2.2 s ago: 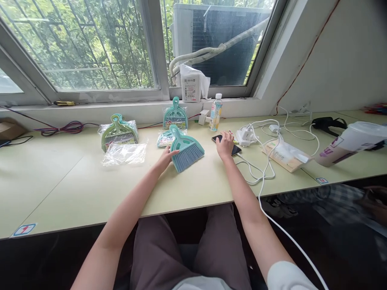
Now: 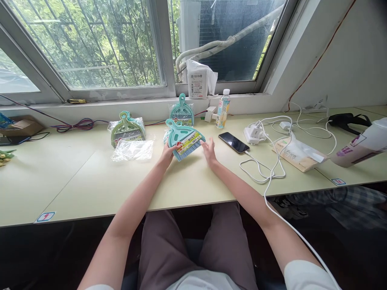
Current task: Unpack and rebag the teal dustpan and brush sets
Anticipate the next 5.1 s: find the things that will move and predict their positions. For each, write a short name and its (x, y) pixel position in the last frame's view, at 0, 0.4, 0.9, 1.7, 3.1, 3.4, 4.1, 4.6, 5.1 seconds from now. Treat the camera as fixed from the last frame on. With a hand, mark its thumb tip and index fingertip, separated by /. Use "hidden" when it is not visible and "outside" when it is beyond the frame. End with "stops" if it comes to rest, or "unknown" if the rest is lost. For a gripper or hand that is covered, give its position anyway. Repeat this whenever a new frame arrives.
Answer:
teal dustpan and brush set: (184, 139) (185, 138) (192, 138) (195, 136) (188, 148) (190, 141) (190, 138) stops
yellow printed label card: (188, 143) (191, 143) (196, 141) (199, 140) (192, 149) (194, 142) stops
clear plastic bag: (133, 151) (133, 151) (133, 151) (163, 140) (165, 135) (169, 128) (173, 129) (179, 126) (180, 128)
left hand: (181, 146)/(177, 137) (183, 147)/(176, 134) (166, 136)/(163, 132) (164, 146)/(172, 144) (160, 140)/(161, 132) (172, 142)/(175, 135) (176, 141)/(179, 137) (180, 144)/(185, 142) (187, 147)/(185, 140)
right hand: (201, 141)/(207, 135) (193, 146)/(193, 144) (198, 144)/(198, 142) (201, 142)/(201, 141) (195, 150)/(195, 148) (197, 146)/(197, 144) stops

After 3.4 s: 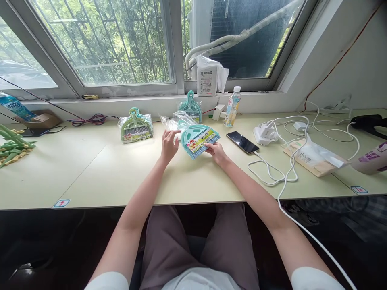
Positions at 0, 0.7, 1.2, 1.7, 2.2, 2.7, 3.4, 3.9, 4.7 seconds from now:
teal dustpan and brush set: (198, 139) (198, 135) (198, 133) (198, 134) (197, 132) (200, 133) (200, 133) (201, 132) (203, 129)
clear plastic bag: (177, 124) (181, 126) (188, 123) (189, 124) (192, 121) (192, 120) (197, 127) (199, 127) (201, 127)
left hand: (179, 139)/(182, 131) (183, 138)/(186, 135) (188, 141)/(192, 139) (194, 145)/(192, 137) (194, 145)/(191, 135) (182, 135)/(188, 129) (195, 143)/(194, 136) (196, 145)/(194, 138) (195, 142)/(200, 137)
right hand: (204, 144)/(204, 142) (204, 143)/(204, 140) (204, 141)/(204, 139) (204, 141)/(205, 139) (203, 141)/(204, 139) (204, 139)/(206, 138) (204, 140)/(207, 139) (213, 134)/(210, 137) (208, 139)/(209, 134)

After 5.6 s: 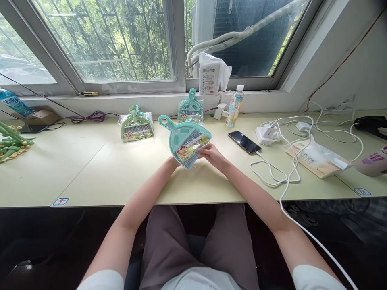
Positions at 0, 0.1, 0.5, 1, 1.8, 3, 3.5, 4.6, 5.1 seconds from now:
teal dustpan and brush set: (187, 141) (190, 138) (200, 131) (200, 130) (198, 131) (187, 144) (185, 148) (191, 151) (191, 150)
yellow printed label card: (192, 147) (195, 145) (203, 141) (203, 139) (201, 141) (192, 148) (189, 151) (198, 153) (199, 152)
clear plastic bag: (188, 141) (191, 139) (200, 133) (200, 132) (198, 135) (185, 143) (181, 142) (180, 142) (169, 150)
left hand: (193, 145)/(199, 141) (189, 137)/(196, 133) (192, 138)/(194, 135) (192, 137)/(192, 135) (176, 128)/(178, 128) (160, 125)/(166, 127) (159, 130)/(165, 132) (176, 133)/(172, 125) (163, 128)/(160, 131)
right hand: (197, 149)/(195, 146) (199, 147)/(199, 142) (206, 141)/(207, 136) (205, 142)/(207, 137) (203, 144)/(204, 139) (195, 151)/(195, 146) (191, 155)/(191, 149) (199, 153)/(197, 147) (201, 153)/(199, 147)

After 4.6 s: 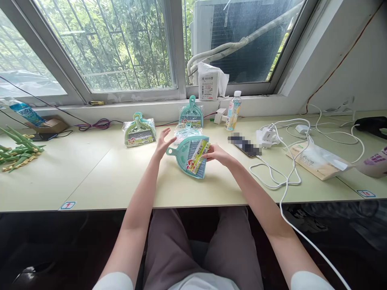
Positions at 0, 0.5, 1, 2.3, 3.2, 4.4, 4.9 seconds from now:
teal dustpan and brush set: (192, 155) (192, 154) (190, 153) (200, 133) (195, 134) (203, 131) (197, 136)
yellow printed label card: (198, 157) (199, 156) (196, 156) (204, 141) (200, 143) (207, 142) (202, 145)
clear plastic bag: (181, 147) (171, 154) hidden (190, 124) (190, 125) (194, 122) (191, 129)
left hand: (177, 138)/(174, 131) (165, 133)/(162, 136) unknown
right hand: (200, 157)/(197, 151) (202, 156)/(199, 151) (198, 158)/(197, 152) (206, 143)/(207, 139) (203, 145)/(204, 140) (209, 141)/(210, 139) (204, 145)/(203, 142)

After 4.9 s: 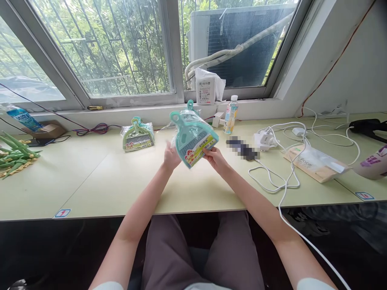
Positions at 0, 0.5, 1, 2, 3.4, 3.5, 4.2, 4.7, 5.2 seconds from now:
teal dustpan and brush set: (195, 140) (183, 153) (193, 146) (198, 139) (199, 139) (201, 137) (202, 138) (202, 142) (201, 143)
yellow printed label card: (200, 149) (190, 159) (198, 151) (201, 148) (201, 146) (204, 144) (205, 145) (205, 149) (204, 149)
clear plastic bag: (189, 133) (188, 136) (186, 140) (196, 136) (197, 138) (201, 137) (202, 140) (202, 144) (201, 147)
right hand: (202, 149)/(201, 146) (194, 157)/(192, 153) (201, 150)/(203, 147) (204, 147)/(206, 144) (205, 147)/(206, 144) (207, 146)/(208, 143) (208, 146)/(209, 143) (209, 148)/(210, 147) (208, 147)/(208, 146)

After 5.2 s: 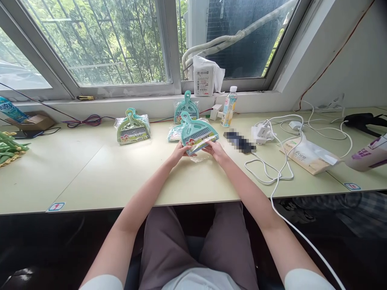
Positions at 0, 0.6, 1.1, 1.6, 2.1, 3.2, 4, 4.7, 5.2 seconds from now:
teal dustpan and brush set: (198, 135) (188, 138) (194, 138) (197, 137) (193, 134) (132, 136) (130, 130) stops
yellow printed label card: (201, 142) (189, 143) (195, 143) (198, 145) (193, 143) (134, 144) (131, 138) stops
clear plastic bag: (198, 140) (189, 140) (194, 140) (197, 140) (193, 136) (132, 138) (130, 132) stops
bagged teal dustpan and brush set: (174, 134) (174, 134) (174, 134) (174, 134) (174, 134) (174, 134) (174, 134) (174, 134) (190, 135)
left hand: (192, 147)/(191, 140) (179, 144)/(178, 141) (186, 147)/(189, 146) (189, 144)/(189, 140) (183, 141)/(180, 139) (123, 147)/(119, 146) (121, 136)/(113, 134) (164, 130)/(161, 126) (180, 137)/(177, 137)
right hand: (205, 140)/(205, 139) (210, 138)/(208, 127) (208, 137)/(206, 137) (210, 143)/(211, 138) (205, 140)/(210, 138) (199, 143)/(197, 146) (197, 146)/(195, 145) (197, 147)/(195, 146) (200, 146)/(195, 142)

